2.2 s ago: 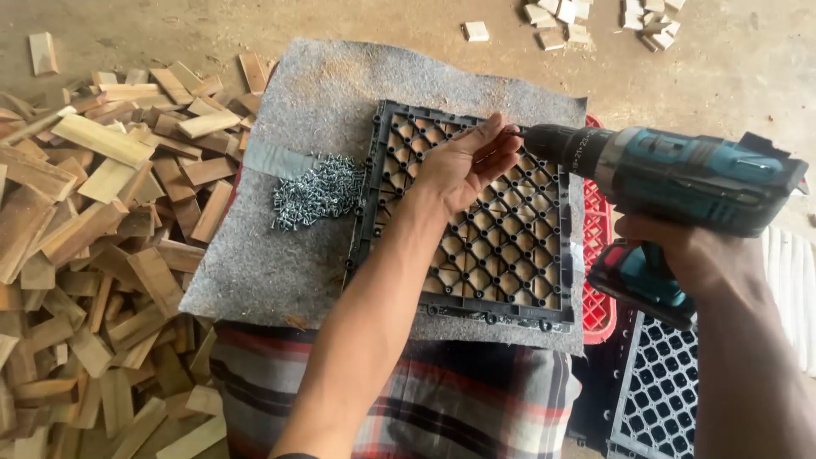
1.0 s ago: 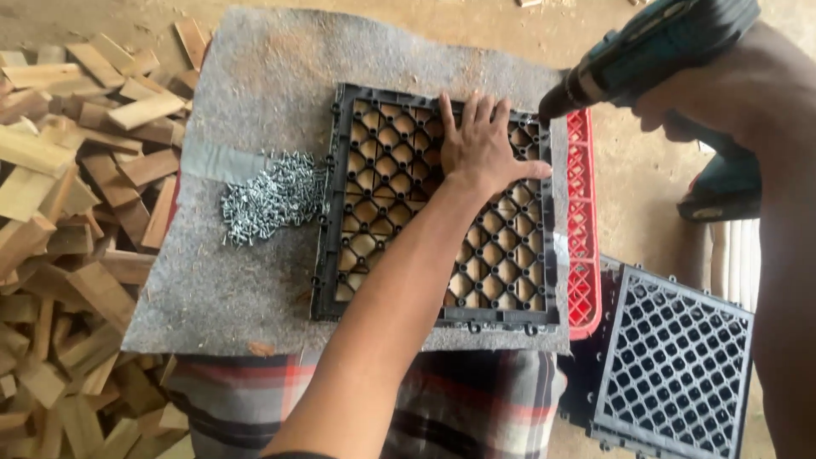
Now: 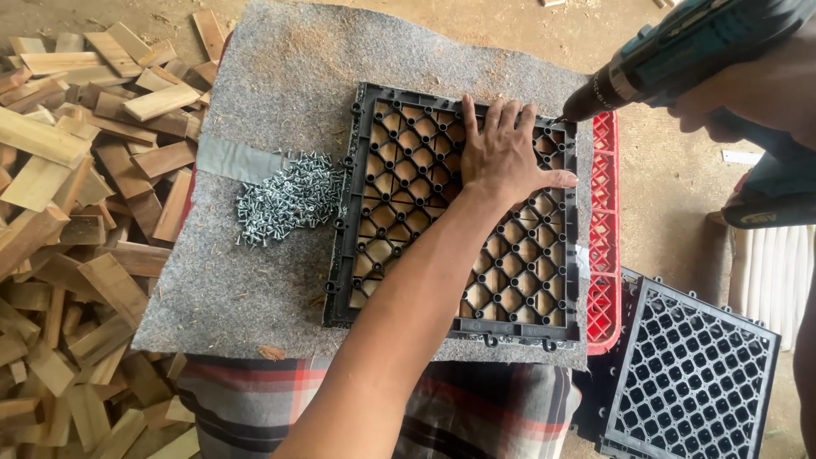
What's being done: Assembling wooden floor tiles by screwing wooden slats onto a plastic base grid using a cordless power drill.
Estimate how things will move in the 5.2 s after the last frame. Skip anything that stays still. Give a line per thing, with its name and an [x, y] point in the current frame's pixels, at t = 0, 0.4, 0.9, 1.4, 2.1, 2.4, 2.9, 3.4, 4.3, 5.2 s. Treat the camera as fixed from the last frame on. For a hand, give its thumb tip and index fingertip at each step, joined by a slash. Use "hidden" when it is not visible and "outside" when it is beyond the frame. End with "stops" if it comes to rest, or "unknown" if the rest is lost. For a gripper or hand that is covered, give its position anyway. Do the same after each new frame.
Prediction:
teal cordless drill: [695, 57] [689, 63] [651, 55] [651, 75] [764, 178] [742, 188] [720, 216] [791, 132] [691, 113] [784, 181]
small silver screw: hidden hidden hidden hidden hidden [514, 122] [533, 129] [585, 168] hidden hidden
left hand: [581, 178]/[531, 110] [579, 184]/[532, 104] [579, 184]/[531, 102] [401, 120]/[416, 95] [258, 144]/[247, 140] [497, 111]/[502, 121] [524, 128]/[528, 136] [583, 220]/[545, 121] [580, 222]/[543, 123] [579, 198]/[553, 132]
right hand: [669, 124]/[683, 118] [673, 128]/[672, 115] [669, 114]/[664, 109] [655, 134]/[661, 139] [698, 240]/[723, 167] [664, 240]/[691, 167] [669, 261]/[709, 208] [750, 207]/[756, 170] [706, 179]/[679, 113] [745, 240]/[763, 175]

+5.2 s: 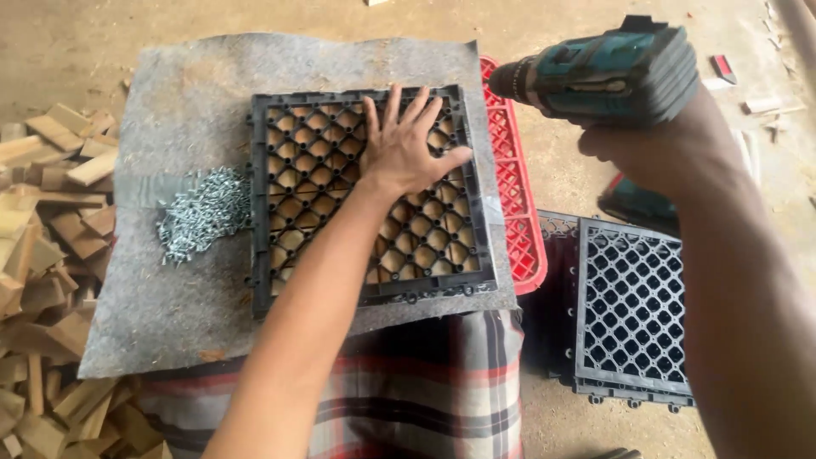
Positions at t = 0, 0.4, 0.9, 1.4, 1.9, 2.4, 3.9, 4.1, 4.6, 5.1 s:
teal cordless drill: [606, 87] [596, 94] [601, 123] [585, 160] [596, 208] [609, 231] [531, 84] [542, 80] [502, 69] [514, 101]
small silver screw: hidden hidden hidden hidden [391, 160] [423, 168] hidden hidden hidden hidden
left hand: [470, 151]/[441, 99] [480, 164]/[447, 101] [361, 148]/[362, 132] [181, 192]/[173, 189] [375, 160]/[382, 154] [408, 181]/[416, 162] [491, 205]/[432, 127] [490, 205]/[430, 130] [446, 185]/[425, 145] [210, 191]/[200, 190]
right hand: [588, 145]/[595, 87] [577, 146]/[597, 93] [582, 170]/[611, 93] [559, 210]/[580, 135] [550, 249]/[561, 173] [551, 268]/[567, 203] [555, 147]/[550, 147] [560, 145]/[560, 142] [543, 131]/[520, 121] [545, 161]/[538, 155]

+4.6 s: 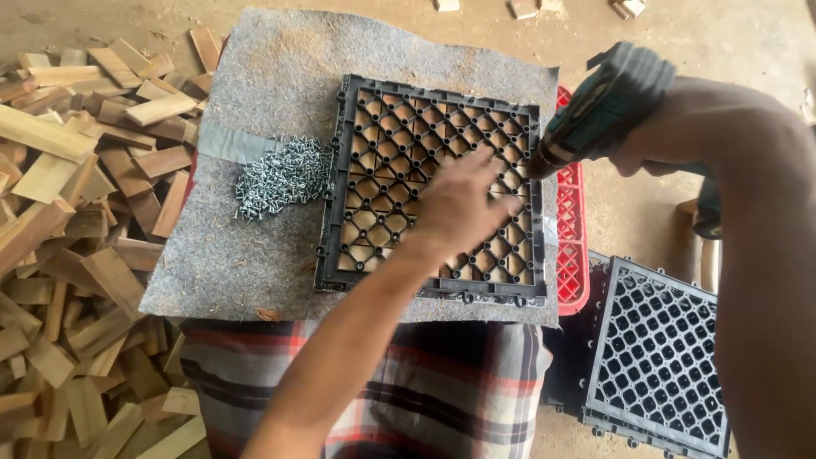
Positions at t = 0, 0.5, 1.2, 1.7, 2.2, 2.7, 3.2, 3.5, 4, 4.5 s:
teal cordless drill: [609, 108] [621, 140] [673, 284] [666, 292] [663, 299] [710, 297] [685, 191] [651, 178] [642, 160] [626, 190]
small silver screw: hidden hidden hidden hidden [482, 191] [525, 213] [539, 215] [527, 218] hidden hidden
left hand: [521, 204]/[503, 162] [284, 164]/[276, 162] [280, 149]/[278, 136] [406, 168]/[407, 159] [465, 186]/[479, 186] [513, 207]/[523, 218] [551, 264]/[512, 183] [550, 262]/[514, 183] [548, 262]/[512, 182] [319, 156]/[292, 134]
right hand: [639, 172]/[612, 159] [640, 200]/[630, 194] [608, 307]/[637, 261] [595, 309]/[632, 266] [585, 311]/[612, 279] [667, 333]/[670, 242] [661, 254]/[659, 211] [651, 247]/[650, 218] [650, 220]/[656, 219] [643, 253]/[639, 233]

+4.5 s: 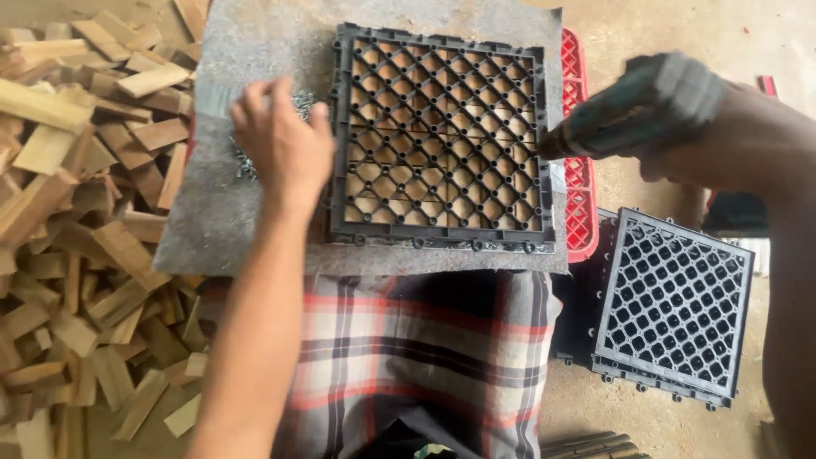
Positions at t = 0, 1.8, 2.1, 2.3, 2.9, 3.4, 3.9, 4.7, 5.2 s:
teal cordless drill: [640, 115] [522, 235] [562, 202] [553, 201] [512, 143] [442, 98] [398, 71] [467, 86] [497, 155]
small silver screw: hidden hidden [360, 159] [356, 160] [363, 188] [337, 178] hidden hidden hidden
left hand: [319, 101]/[290, 78] [348, 171]/[365, 176] [331, 159]/[356, 151] [334, 158]/[360, 155] [364, 218]/[328, 178] [363, 218]/[337, 177] [369, 222]/[340, 179] [270, 147]/[264, 141] [287, 139]/[290, 133]
right hand: [657, 179]/[653, 160] [547, 218]/[488, 169] [511, 238]/[506, 194] [518, 247]/[503, 184] [499, 208]/[482, 124] [451, 164]/[426, 111] [428, 132]/[419, 107] [463, 159]/[445, 88] [458, 208]/[455, 144]

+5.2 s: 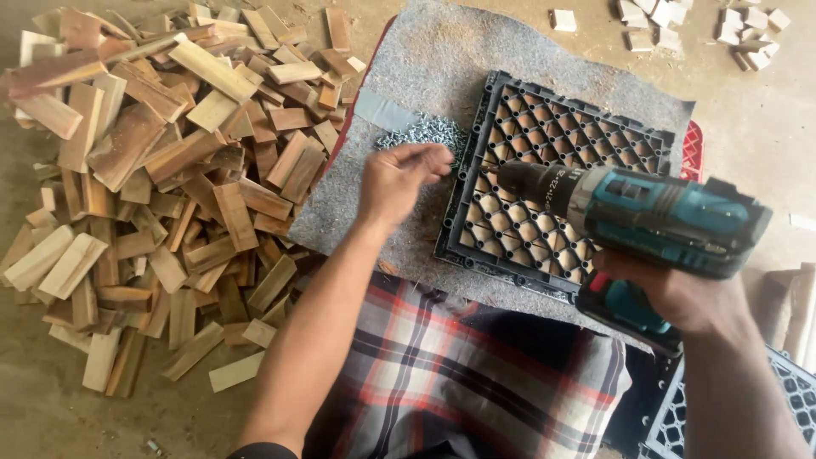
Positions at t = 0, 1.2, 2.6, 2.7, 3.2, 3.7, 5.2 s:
teal cordless drill: [657, 223] [624, 135] [719, 223] [703, 233] [673, 229] [696, 243] [619, 129]
small silver screw: [453, 164] [486, 170] hidden hidden hidden hidden hidden
small silver screw: hidden hidden hidden hidden hidden [515, 137] [486, 168]
left hand: [442, 153]/[442, 148] [491, 199]/[461, 162] [488, 156]/[483, 156] [493, 159]/[480, 159] [481, 150]/[472, 162] [506, 138]/[514, 137] [491, 195]/[467, 163]
right hand: [600, 259]/[613, 202] [607, 203]/[605, 160] [662, 246]/[685, 200] [659, 260]/[683, 218] [625, 257]/[630, 219] [631, 263]/[643, 242] [591, 183]/[592, 152]

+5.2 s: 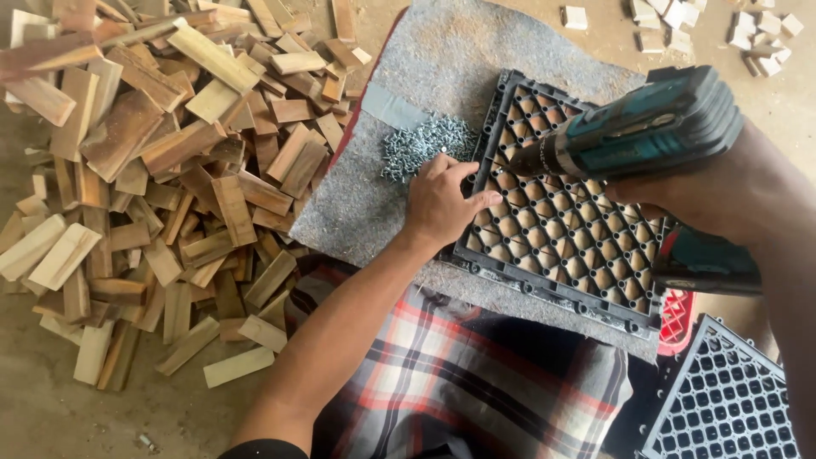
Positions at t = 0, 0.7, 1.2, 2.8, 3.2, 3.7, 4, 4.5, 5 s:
teal cordless drill: [640, 134] [582, 95] [579, 116] [696, 215] [682, 119] [640, 89] [604, 67] [581, 56] [637, 132]
small silver screw: hidden hidden hidden [506, 150] [516, 136] [504, 141] hidden hidden hidden
left hand: [499, 196]/[474, 162] [441, 154]/[426, 131] [420, 132]/[417, 125] [495, 134]/[509, 145] [513, 164]/[483, 132] [517, 191]/[478, 146] [516, 193]/[479, 145] [516, 187]/[478, 147] [420, 148]/[414, 141]
right hand: [608, 190]/[609, 156] [576, 157]/[585, 135] [585, 171]/[575, 138] [706, 227]/[662, 162] [636, 176]/[655, 118] [614, 155]/[619, 123] [605, 138]/[605, 116] [584, 122]/[589, 112] [616, 191]/[626, 146]

